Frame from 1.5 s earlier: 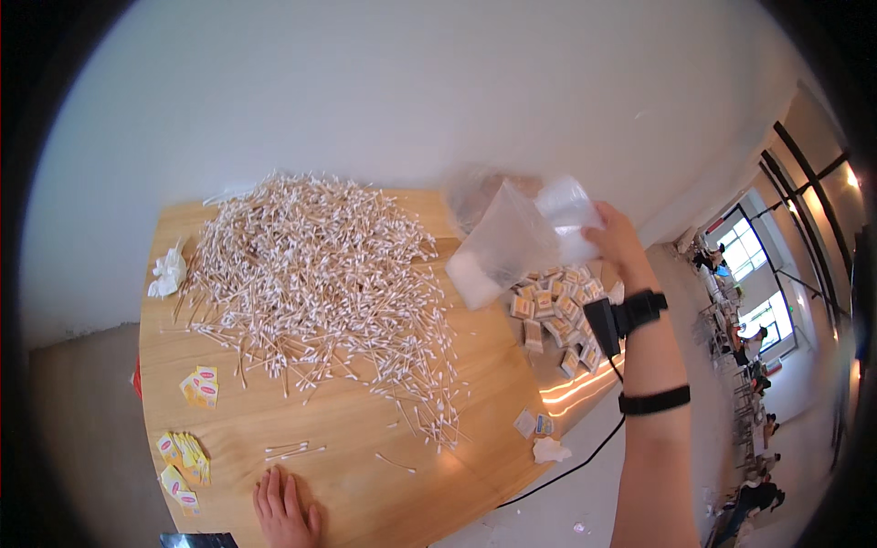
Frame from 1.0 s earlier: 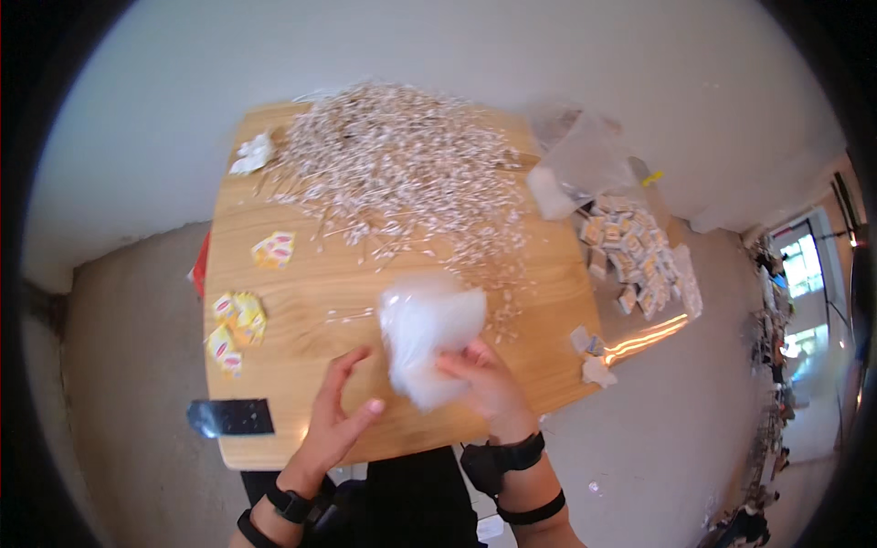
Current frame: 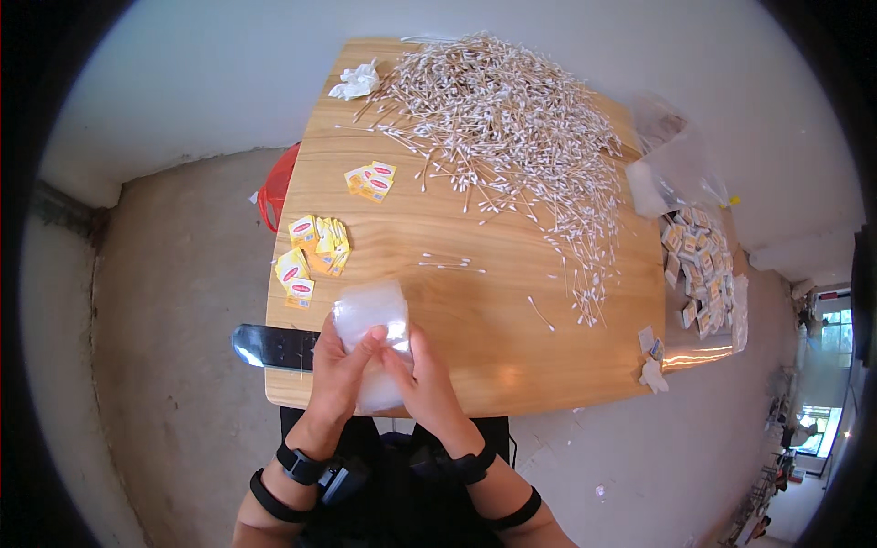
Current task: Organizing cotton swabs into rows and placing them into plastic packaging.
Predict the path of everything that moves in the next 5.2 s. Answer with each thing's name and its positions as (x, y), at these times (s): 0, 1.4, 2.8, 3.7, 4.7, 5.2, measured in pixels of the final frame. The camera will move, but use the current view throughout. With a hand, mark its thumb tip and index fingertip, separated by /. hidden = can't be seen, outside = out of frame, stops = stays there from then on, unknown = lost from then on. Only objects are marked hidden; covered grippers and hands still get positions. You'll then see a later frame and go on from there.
stack of clear plastic bags: (373, 336) (283, 215) (266, 274) (301, 188) (340, 169) (340, 169)
bunch of yellow label cards: (312, 253) (312, 253) (322, 246) (330, 257) (331, 247) (341, 253)
left hand: (380, 331)/(369, 306) (273, 198)/(285, 202) (252, 259)/(267, 256) (296, 170)/(307, 172) (318, 262)/(287, 213) (361, 301)/(329, 228)
right hand: (384, 351)/(395, 325) (461, 340)/(451, 327) (370, 240)/(357, 216) (391, 269)/(389, 253) (390, 250)/(392, 235) (381, 234)/(369, 225)

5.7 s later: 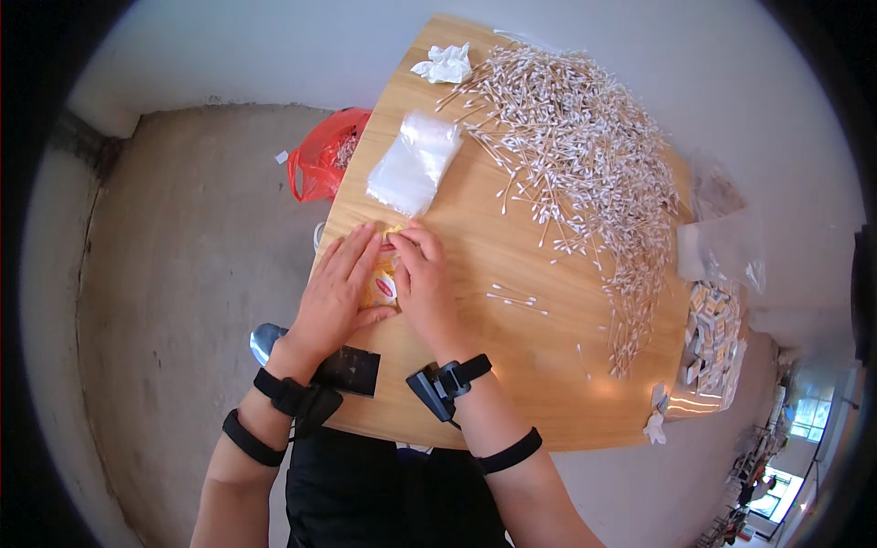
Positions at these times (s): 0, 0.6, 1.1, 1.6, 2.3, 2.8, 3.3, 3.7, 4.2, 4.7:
bunch of yellow label cards: (385, 271) (381, 267) (392, 264) (387, 264) (407, 267) (396, 277) (393, 284) (397, 288) (404, 290) (408, 281)
left hand: (390, 323)/(380, 234) (369, 305)/(362, 278) (371, 265)/(365, 226) (385, 354)/(367, 286) (405, 330)/(401, 256) (400, 329)/(396, 293) (408, 331)/(394, 300) (406, 329)/(391, 303) (409, 328)/(390, 312) (404, 311)/(373, 250)
right hand: (403, 261)/(392, 237) (403, 261)/(394, 238) (433, 243)/(425, 230) (395, 256)/(406, 228) (435, 243)/(427, 230) (415, 250)/(409, 240) (410, 255)/(404, 246) (405, 271)/(420, 267) (396, 294)/(418, 283) (408, 295)/(420, 274)

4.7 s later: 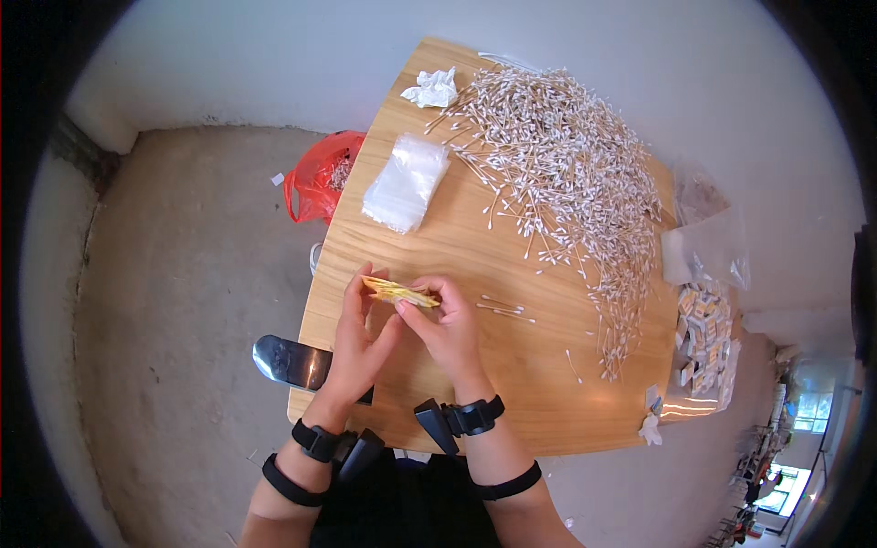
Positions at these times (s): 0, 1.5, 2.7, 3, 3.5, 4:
left hand: (396, 321)/(367, 264) (391, 328)/(375, 274) (396, 316)/(392, 280) (396, 315)/(382, 269) stops
right hand: (400, 306)/(411, 286) (401, 314)/(400, 278) (419, 289)/(414, 267) (416, 284)/(406, 268) (417, 287)/(409, 271) (409, 303)/(405, 283)

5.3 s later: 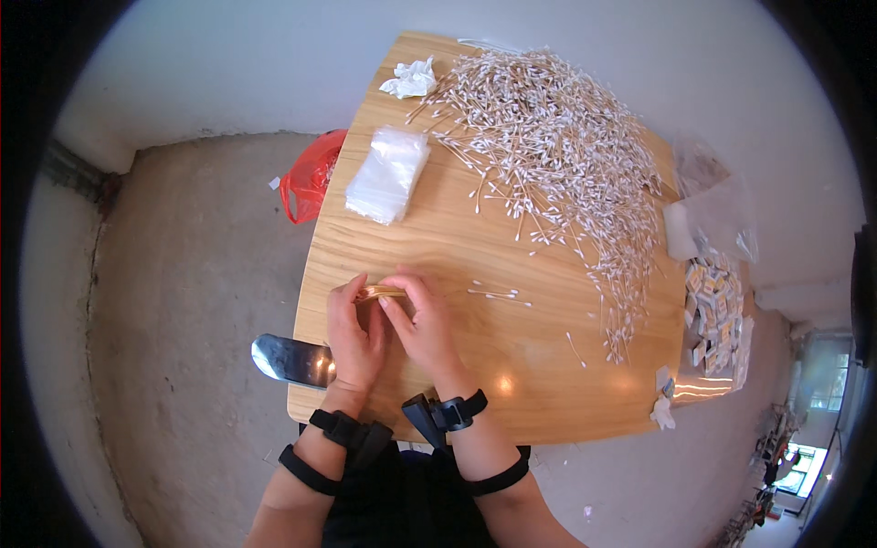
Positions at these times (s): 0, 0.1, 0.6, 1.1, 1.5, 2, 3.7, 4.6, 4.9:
bunch of yellow label cards: (381, 292) (377, 294) (381, 288) (383, 295) (347, 304) (327, 247) (343, 251) stops
row of cotton swabs: (496, 292) (496, 292) (496, 292) (496, 292) (496, 292) (496, 292) (475, 328) stops
left hand: (373, 306)/(363, 276) (370, 306)/(361, 278) (374, 303)/(354, 261) (373, 315)/(349, 270) (348, 304)/(342, 285) (317, 248)/(300, 221) (492, 371)/(486, 320) stops
right hand: (387, 300)/(389, 282) (387, 300)/(388, 283) (397, 301)/(394, 280) (393, 312)/(394, 285) (393, 349)/(406, 311) (569, 363)/(582, 350) (535, 301)/(535, 297) (512, 266)/(523, 265) (497, 286)/(506, 274)

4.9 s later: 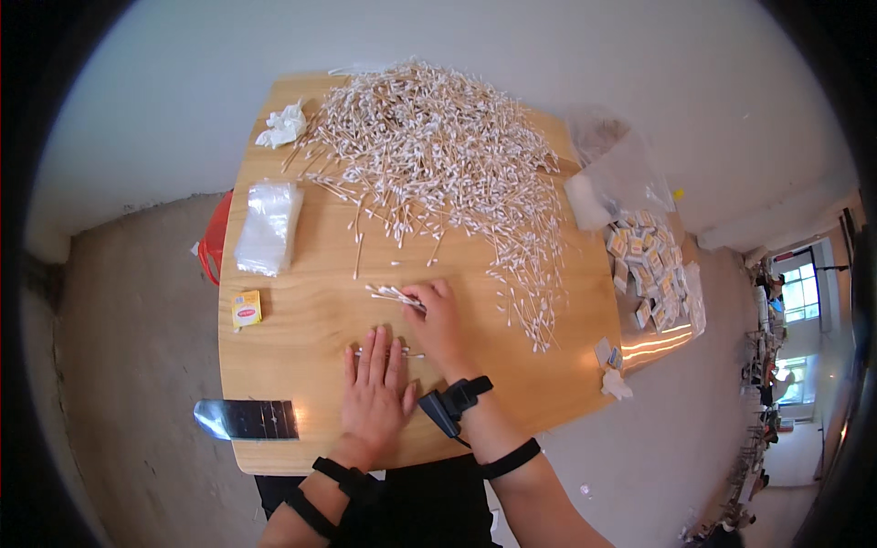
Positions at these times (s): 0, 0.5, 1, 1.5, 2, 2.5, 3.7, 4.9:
row of cotton swabs: (384, 352) (413, 340) (409, 355) (406, 364) (405, 372) (409, 376) (397, 376) (391, 385)
left hand: (414, 391)/(396, 341) (429, 375)/(405, 317) (420, 393)/(405, 326) (431, 401)/(405, 330) (417, 420)/(390, 344) (418, 413)/(407, 347) (425, 426)/(390, 348) (404, 411)/(381, 361)
right hand: (403, 307)/(409, 293) (460, 335)/(454, 323) (447, 345)/(436, 322) (471, 362)/(456, 336) (462, 366)/(450, 339) (447, 363)/(428, 333) (415, 360)/(429, 332) (403, 365)/(403, 341)

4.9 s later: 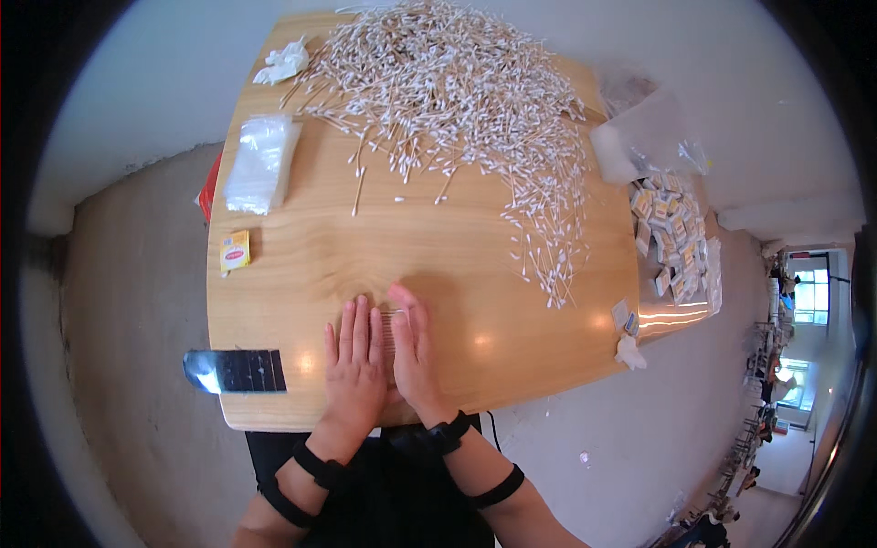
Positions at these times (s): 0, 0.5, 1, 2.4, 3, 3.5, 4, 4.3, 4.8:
row of cotton swabs: (384, 336) (386, 364) stops
small bunch of cotton swabs: hidden hidden hidden (404, 157) (389, 274) stops
right hand: (398, 313)/(399, 286) (438, 203)/(446, 202) (387, 292)/(396, 281) (397, 164)/(415, 144) (429, 272)/(437, 253) (420, 277)/(425, 270) (412, 287)/(417, 274) (421, 284)/(423, 273) (417, 289)/(423, 279)

